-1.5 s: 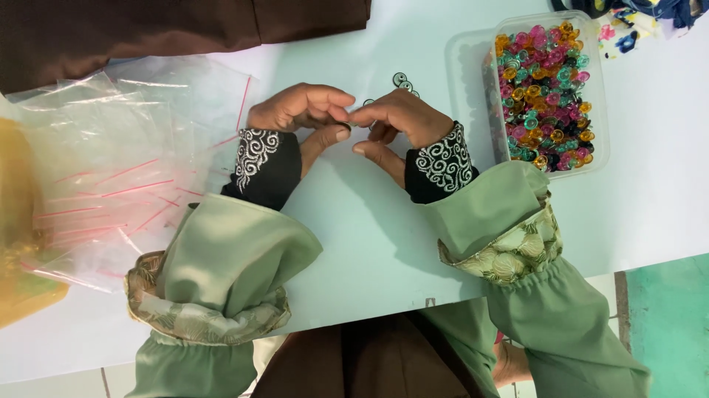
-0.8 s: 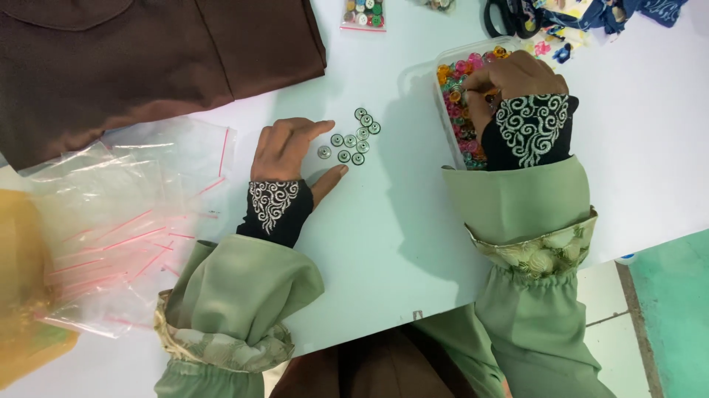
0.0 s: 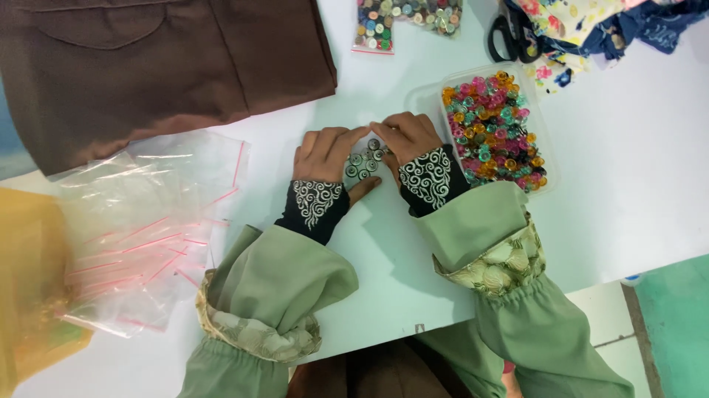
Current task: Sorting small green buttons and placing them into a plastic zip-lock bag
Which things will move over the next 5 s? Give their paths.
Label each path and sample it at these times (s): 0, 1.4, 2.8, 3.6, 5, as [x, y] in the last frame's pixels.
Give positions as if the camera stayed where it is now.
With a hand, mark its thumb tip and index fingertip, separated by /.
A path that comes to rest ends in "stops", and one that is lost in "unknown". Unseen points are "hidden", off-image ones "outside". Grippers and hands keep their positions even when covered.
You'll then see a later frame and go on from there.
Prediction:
small clear zip-lock bag: hidden hidden [326, 164] [328, 163] [316, 176]
left hand: [378, 175]/[366, 128] [275, 182]/[253, 162] [325, 170]/[321, 179] [327, 156]/[321, 148] [336, 168]/[324, 151]
right hand: [377, 156]/[370, 123] [174, 217]/[157, 198] [333, 145]/[328, 144] [324, 163]/[322, 156] [322, 186]/[313, 175]

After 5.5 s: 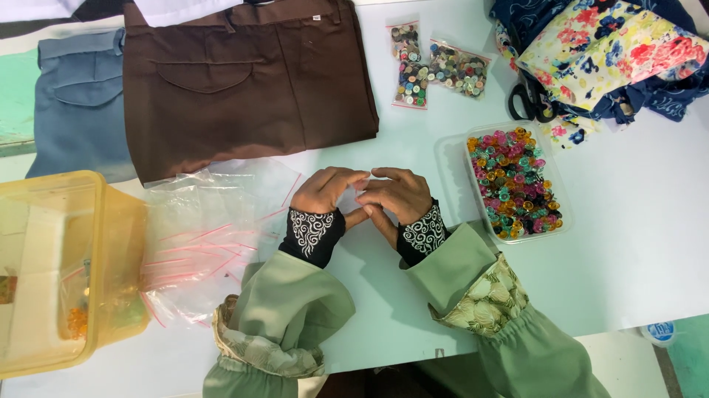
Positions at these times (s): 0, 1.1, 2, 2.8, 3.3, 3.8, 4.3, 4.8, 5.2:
small clear zip-lock bag: [357, 197] [352, 195] [370, 209] [348, 195] [361, 199] [342, 189] [340, 189] [357, 196] [355, 196]
left hand: [370, 201]/[366, 173] [374, 207]/[363, 182] [395, 216]/[387, 193] [365, 192]/[355, 166] [382, 207]/[373, 181] [360, 187]/[349, 164] [359, 190]/[348, 164] [379, 204]/[370, 177] [377, 202]/[369, 176]
right hand: [367, 201]/[360, 201] [394, 186]/[383, 181] [377, 196]/[367, 186] [375, 199]/[375, 199] [390, 184]/[393, 174] [380, 201]/[390, 164] [365, 210]/[370, 210] [403, 183]/[391, 174] [386, 189]/[387, 172]

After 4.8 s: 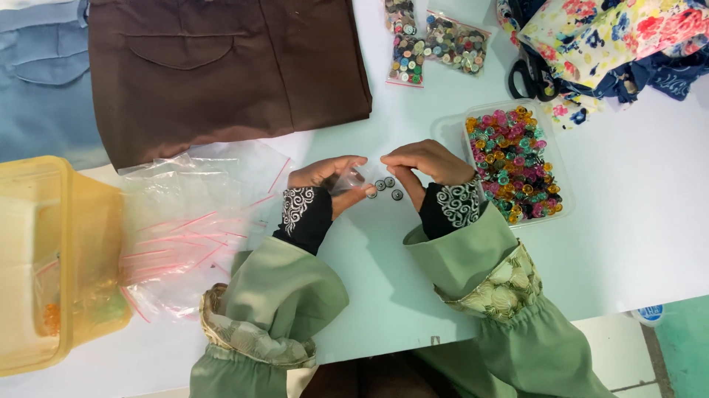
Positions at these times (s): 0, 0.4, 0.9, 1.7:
small dark green button: [389, 181] [389, 181] [388, 174] [386, 163]
left hand: [372, 188]/[362, 160] [369, 186]/[361, 159] [359, 178]/[347, 149] [370, 185]/[360, 156]
right hand: [398, 166]/[384, 156] [379, 172]/[379, 154] [380, 196]/[372, 185] [389, 161]/[389, 152]

